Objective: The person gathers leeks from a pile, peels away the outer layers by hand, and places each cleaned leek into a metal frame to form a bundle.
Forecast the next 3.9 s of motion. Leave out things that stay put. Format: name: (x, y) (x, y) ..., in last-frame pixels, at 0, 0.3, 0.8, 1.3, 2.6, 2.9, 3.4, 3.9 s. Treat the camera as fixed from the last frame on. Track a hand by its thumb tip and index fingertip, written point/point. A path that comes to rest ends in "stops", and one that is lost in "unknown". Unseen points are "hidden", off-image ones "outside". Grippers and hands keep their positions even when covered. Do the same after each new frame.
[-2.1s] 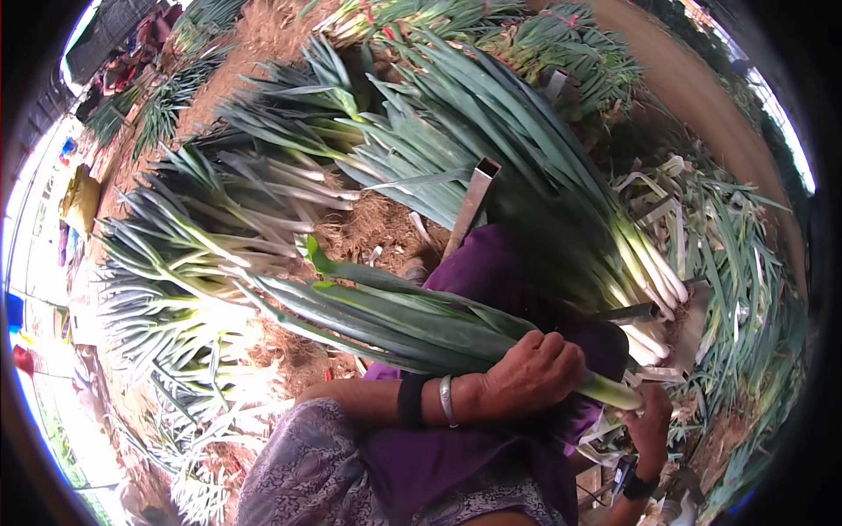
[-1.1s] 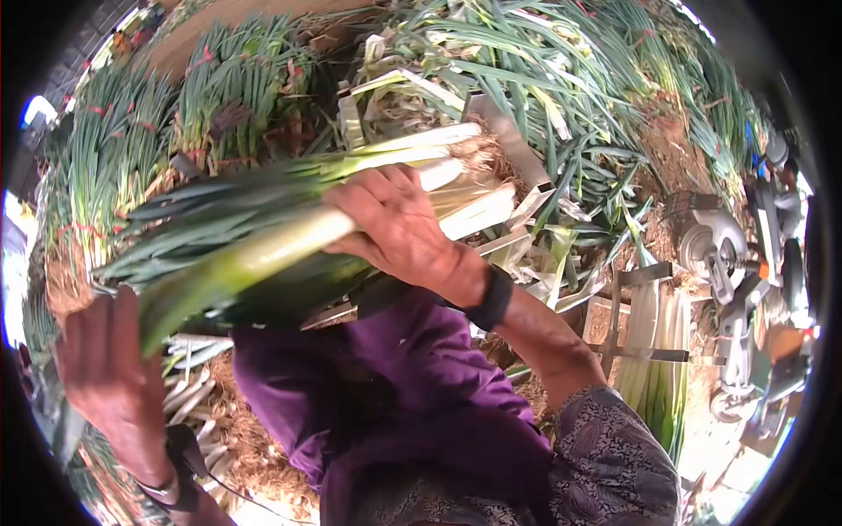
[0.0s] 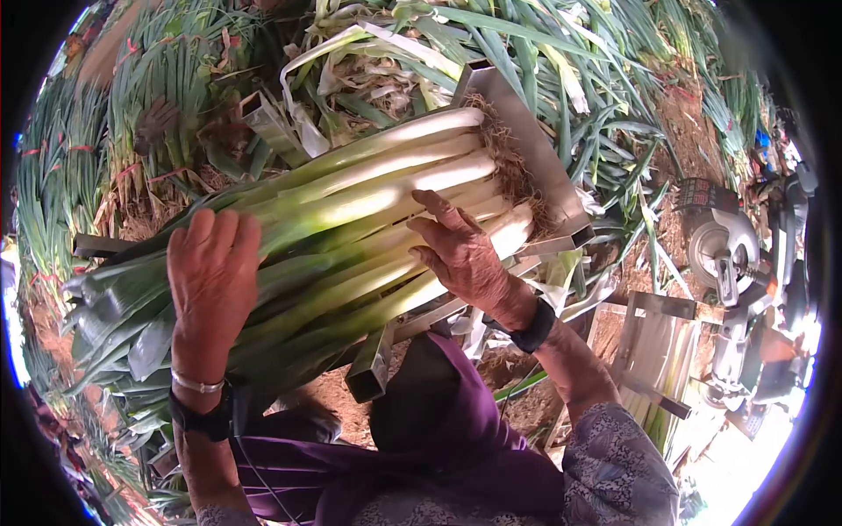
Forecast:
thick leek with broad leaves: (283, 226) (288, 238) (279, 211) (243, 227) (262, 271) (275, 244) (279, 260) (300, 245)
left hand: (248, 249)/(248, 237) (289, 270)/(284, 248) (250, 246)/(250, 201) (194, 271)/(194, 221) (288, 317)/(279, 300) (299, 322)/(280, 293) (273, 284)/(250, 247) (278, 276)/(257, 248)
right hand: (419, 250)/(414, 222) (407, 219)/(392, 184) (449, 213)/(450, 199) (514, 184)/(498, 166) (324, 257)/(309, 228) (315, 243)/(300, 212) (358, 255)/(317, 225) (362, 245)/(331, 217)

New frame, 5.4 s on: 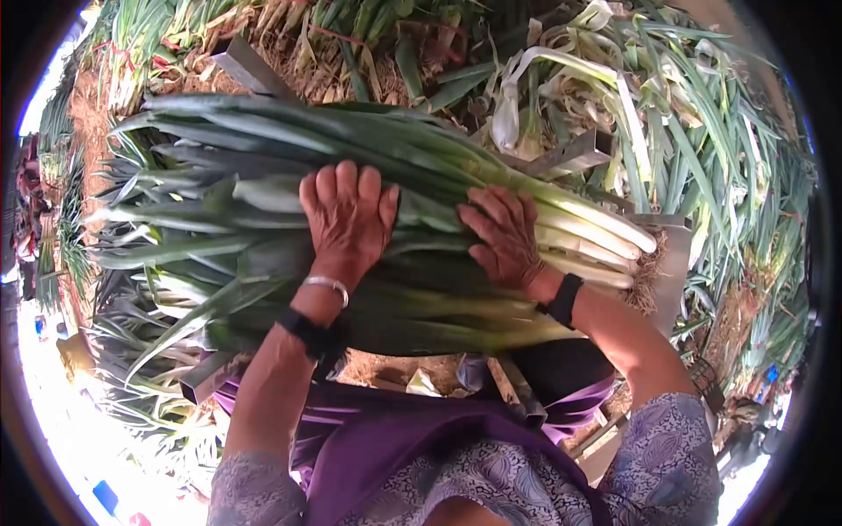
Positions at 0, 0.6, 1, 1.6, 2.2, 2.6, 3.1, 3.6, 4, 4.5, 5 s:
thick leek with broad leaves: (414, 210) (406, 201) (405, 214) (330, 212) hidden hidden hidden hidden hidden hidden hidden
left hand: (390, 195)/(373, 184) (391, 187)/(374, 176) (392, 187)/(372, 180) (390, 199)/(366, 190) (216, 463)/(210, 448) (252, 414)/(248, 403) (240, 410)/(239, 401) outside unknown
right hand: (467, 252)/(460, 214) (408, 220)/(412, 169) (409, 221)/(421, 175) (444, 273)/(455, 221) (430, 446)/(462, 412) (482, 380)/(504, 366) (479, 388)/(497, 373) (492, 378)/(508, 363) (466, 402)/(480, 392) (481, 389)/(493, 377) (482, 388)/(494, 373)

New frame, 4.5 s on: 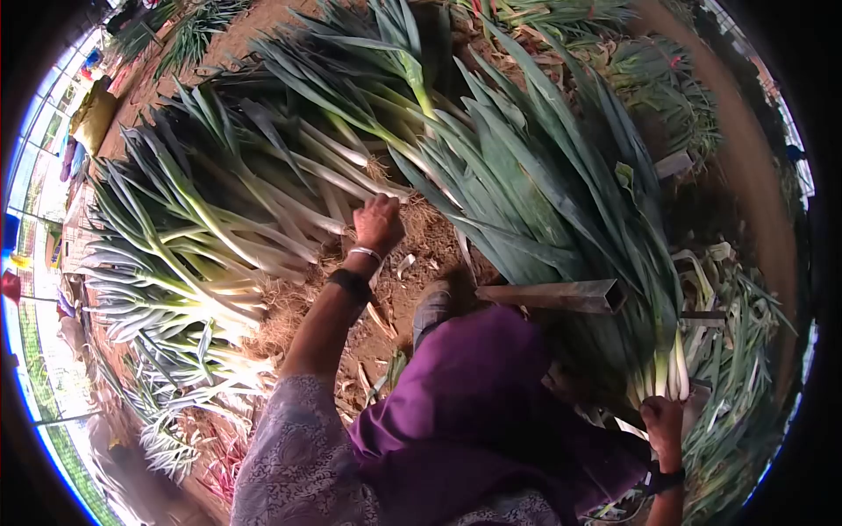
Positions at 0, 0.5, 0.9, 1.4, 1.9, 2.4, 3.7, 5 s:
long white-stalked leek: (292, 158) (299, 164) (284, 167) outside outside (522, 446) (646, 281) (644, 398)
left hand: (392, 220)/(395, 210) (365, 223)/(366, 189) (369, 228)/(373, 206) (583, 490)/(614, 484) (538, 474)/(549, 471) (545, 468)/(554, 468) (690, 373)/(720, 364) (631, 386)/(645, 380)
right hand: (644, 409)/(646, 406) (644, 408)/(648, 404) (645, 409)/(648, 405) (637, 438)/(656, 414) unknown

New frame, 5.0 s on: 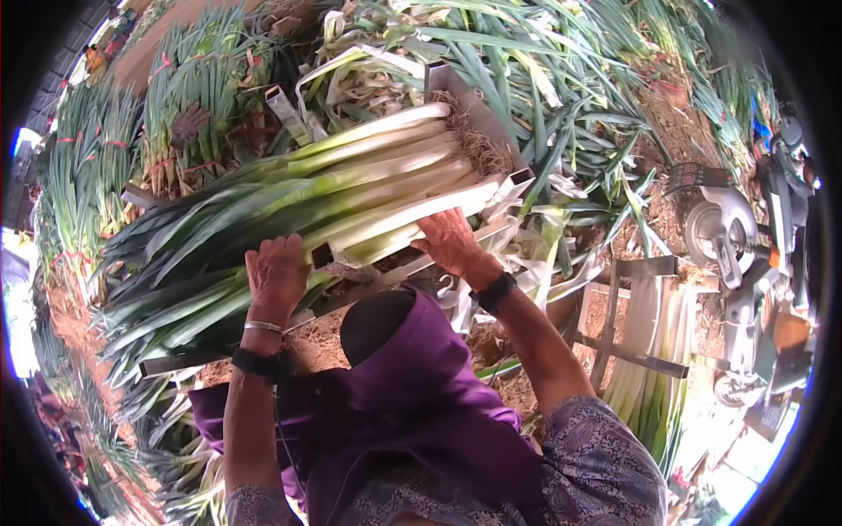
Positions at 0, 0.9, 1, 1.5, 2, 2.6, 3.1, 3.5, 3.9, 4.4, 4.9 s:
long white-stalked leek: (322, 250) (295, 276) (304, 277) hidden hidden hidden hidden hidden hidden hidden hidden
leek with curved root end: hidden hidden hidden hidden (175, 482) (175, 482) (175, 482) (175, 482) (161, 493) (167, 494) (171, 480)
left hand: (306, 266)/(296, 251) (308, 264)/(304, 262) (317, 260)/(313, 252) (200, 444)/(182, 439) (258, 446)/(249, 443) (219, 442)/(214, 440) (229, 456)/(222, 447) (225, 459)/(218, 449) (193, 476)/(175, 471) (204, 486)/(172, 466) (195, 473)/(167, 454)
right hand: (414, 244)/(414, 215) (402, 240)/(397, 217) (400, 242)/(399, 219) (363, 210)/(372, 190) (304, 211)/(320, 202) (280, 235)/(292, 209) (240, 234)/(255, 250) (256, 201)/(269, 198) (263, 221)/(274, 211) (345, 252)/(347, 230) (377, 247)/(374, 229)

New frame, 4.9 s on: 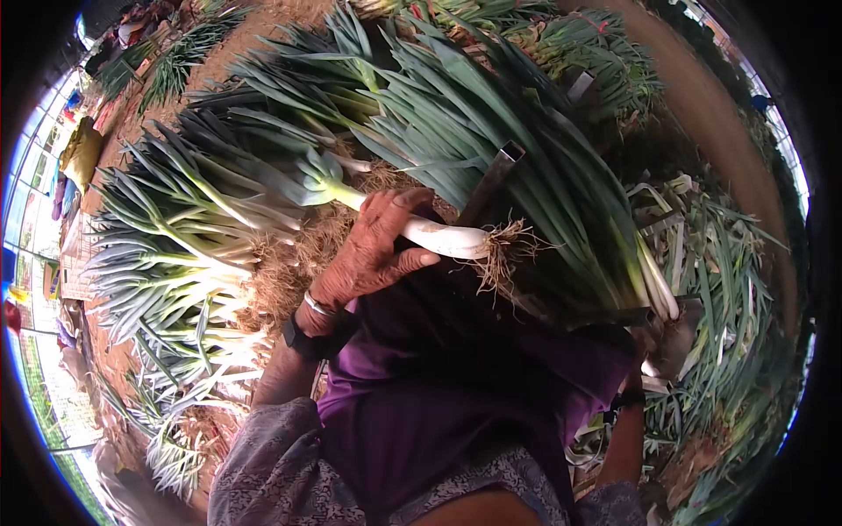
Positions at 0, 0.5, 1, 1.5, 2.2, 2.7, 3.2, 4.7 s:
leek with curved root end: (349, 196) (358, 214) (423, 260) (442, 263) (443, 258) (453, 261) (449, 258) (399, 269)
left hand: (439, 259)/(428, 198) (436, 271)/(439, 237) (519, 307)/(526, 300) (534, 323)/(544, 317) (542, 326)/(550, 322) (541, 332)/(557, 321) (544, 336)/(552, 322) (409, 261)/(401, 249)
right hand: (625, 331)/(629, 321) (670, 323)/(677, 313) (582, 352)/(595, 330) (586, 362)/(604, 352) (654, 403)/(661, 403) (593, 373)/(606, 361) (600, 380)/(608, 384) (580, 359)/(599, 343)

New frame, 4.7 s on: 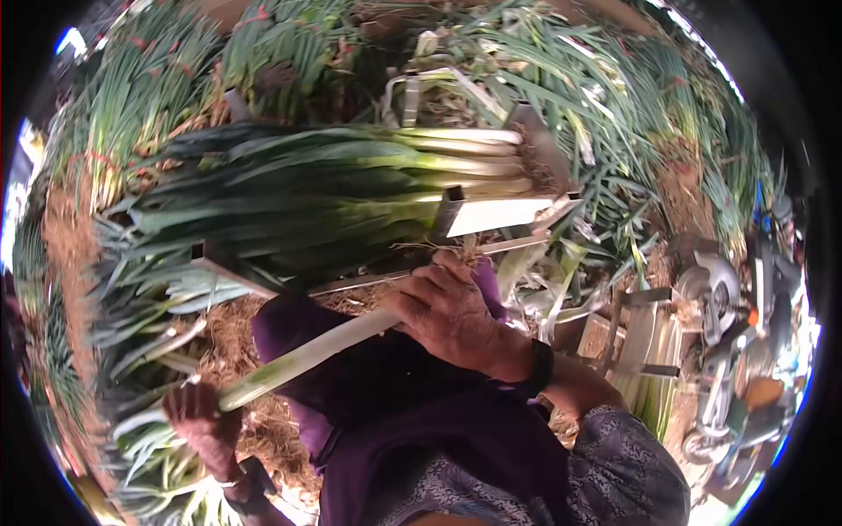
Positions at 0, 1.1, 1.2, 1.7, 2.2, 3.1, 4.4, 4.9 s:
leek with curved root end: (250, 388) (347, 196) (329, 193) (382, 174) (382, 174) hidden hidden hidden
straight leek with bushy roots: hidden hidden hidden hidden hidden (137, 421) (100, 422) (98, 492)
long leek with sparse roots: hidden hidden hidden hidden hidden (149, 446) (96, 433) hidden
left hand: (229, 392)/(211, 395) (393, 179)/(381, 157) (378, 176)/(370, 154) (418, 203)/(413, 184) (414, 211)/(410, 209) (199, 371)/(196, 369) (176, 390)/(164, 384) (222, 409)/(191, 390)
right hand: (399, 324)/(391, 301) (487, 217)/(495, 190) (486, 218)/(494, 190) (499, 185)/(503, 172) (498, 212)/(487, 207) (498, 159)/(499, 149) (431, 159)/(421, 160) (232, 408)/(209, 369)

